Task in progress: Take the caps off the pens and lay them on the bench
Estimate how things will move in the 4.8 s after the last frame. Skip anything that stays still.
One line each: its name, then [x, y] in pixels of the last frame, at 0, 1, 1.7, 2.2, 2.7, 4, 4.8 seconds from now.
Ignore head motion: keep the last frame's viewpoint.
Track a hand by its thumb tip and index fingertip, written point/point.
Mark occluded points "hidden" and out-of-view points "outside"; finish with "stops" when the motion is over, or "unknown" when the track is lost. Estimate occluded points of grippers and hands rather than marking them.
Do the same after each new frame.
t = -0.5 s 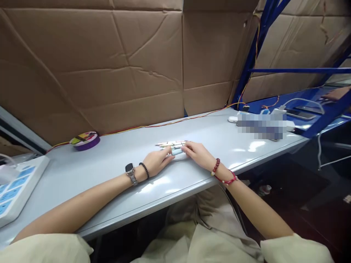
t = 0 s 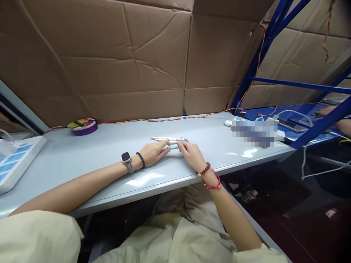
blue and white pen: [170, 147] [172, 145] [170, 145] [171, 145] [168, 143] [157, 152] [157, 152]
green and white pen: [172, 143] [172, 143] [172, 143] [172, 143] [172, 143] [177, 131] [184, 152]
small grey pen cap: hidden hidden [178, 142] [177, 144] [189, 147] [190, 149] hidden
left hand: [170, 150]/[169, 148] [165, 150]/[176, 146] [164, 148]/[175, 142] [165, 148]/[174, 146] [163, 143]/[169, 138] [167, 140]/[169, 132] [187, 157]/[188, 157]
right hand: [177, 143]/[180, 153] [184, 139]/[184, 150] [180, 143]/[179, 145] [178, 146]/[177, 147] [190, 147]/[186, 147] [195, 132]/[194, 136] [191, 149]/[194, 158]

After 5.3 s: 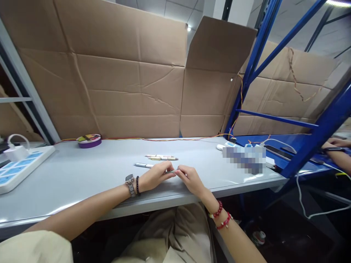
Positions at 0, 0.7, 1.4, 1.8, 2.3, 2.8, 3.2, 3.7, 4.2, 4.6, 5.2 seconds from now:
green and white pen: [172, 172] [171, 173] [171, 170] [170, 171] [169, 170] [169, 168] [169, 167] [165, 166] stops
small grey pen cap: hidden hidden hidden hidden hidden [176, 167] [176, 165] [186, 166] [197, 163] [185, 168] [189, 162]
left hand: [176, 172]/[171, 174] [172, 171]/[169, 179] [172, 169]/[170, 175] [171, 170]/[171, 174] [171, 170]/[171, 173] [170, 169]/[175, 166] stops
right hand: [175, 169]/[183, 178] [173, 173]/[175, 174] [175, 168]/[178, 177] [175, 168]/[176, 175] [174, 172]/[173, 167] [178, 167]/[176, 168] [178, 167]/[175, 166] [190, 166]/[185, 168] [203, 159]/[197, 155] [186, 164]/[184, 163] [188, 165]/[185, 162]

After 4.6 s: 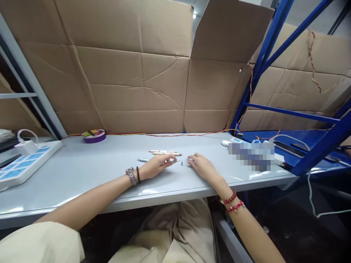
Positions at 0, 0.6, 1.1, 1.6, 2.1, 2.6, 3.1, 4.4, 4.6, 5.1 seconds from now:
green and white pen: [168, 161] [171, 161] [172, 162] [171, 163] [168, 166] [161, 169] stops
yellow and white pen: [167, 154] [167, 154] [167, 154] [167, 154] [167, 154] [169, 153] [179, 163] [173, 165] stops
small grey pen cap: [189, 164] [193, 158] [191, 160] stops
small grey pen cap: [180, 155] [180, 155] [180, 155] [180, 155] [180, 155] [181, 154] hidden [185, 162] hidden hidden
left hand: [173, 162]/[177, 162] [173, 163]/[177, 162] [173, 163]/[177, 163] [175, 166]/[179, 164] [174, 167]/[172, 167] [172, 154]/[171, 154] [176, 163]/[174, 165] [175, 167]/[171, 169] stops
right hand: [190, 160]/[188, 159] [192, 161]/[189, 158] [193, 161]/[190, 160] [187, 165]/[183, 162] [182, 163]/[181, 155] [199, 153]/[195, 153] [189, 158]/[190, 170] [182, 163]/[183, 166] [184, 160]/[186, 172] [183, 163]/[183, 171]

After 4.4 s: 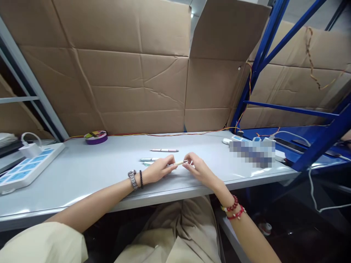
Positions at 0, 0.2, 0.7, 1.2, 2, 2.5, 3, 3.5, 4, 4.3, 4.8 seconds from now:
yellow and white pen: [176, 164] [176, 163] [176, 164] [176, 164] [175, 161] [164, 160] [155, 155] stops
pink and white pen: [165, 150] [165, 150] [165, 150] [165, 150] [165, 150] [165, 150] [165, 151] [172, 145] [177, 165] stops
small grey pen cap: [187, 161] hidden hidden hidden [184, 160] [194, 155] [194, 161] [194, 161] hidden hidden hidden
small grey pen cap: [177, 150] [177, 150] [177, 150] [177, 150] [177, 150] [177, 150] [177, 151] [182, 145] hidden hidden hidden
left hand: [178, 166]/[173, 168] [177, 166]/[173, 167] [176, 165]/[174, 167] [175, 163]/[175, 167] [174, 164]/[183, 160] [171, 154]/[175, 149] [165, 151]/[163, 153] [174, 145]/[173, 146] [177, 166]/[176, 167] [176, 166]/[175, 169] [174, 164]/[174, 167]
right hand: [184, 162]/[186, 165] [186, 159]/[189, 171] [185, 162]/[185, 170] [183, 163]/[184, 166] [185, 161]/[185, 162] [195, 156]/[193, 156] [198, 161]/[194, 157] [205, 148]/[199, 153] [184, 161]/[186, 172] [183, 166]/[183, 168] [182, 162]/[182, 168]

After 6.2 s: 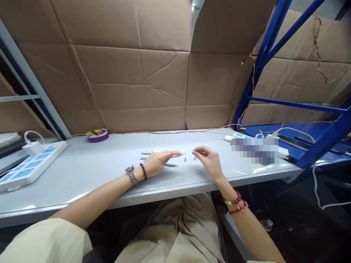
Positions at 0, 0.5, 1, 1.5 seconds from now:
pink and white pen: [173, 156] [166, 157] stops
small grey pen cap: [192, 152] [192, 161] stops
left hand: [172, 157]/[181, 154] [171, 157]/[170, 158] [170, 159]/[171, 160] [169, 154]/[170, 155]
right hand: [193, 152]/[193, 153] [195, 163]/[190, 160] stops

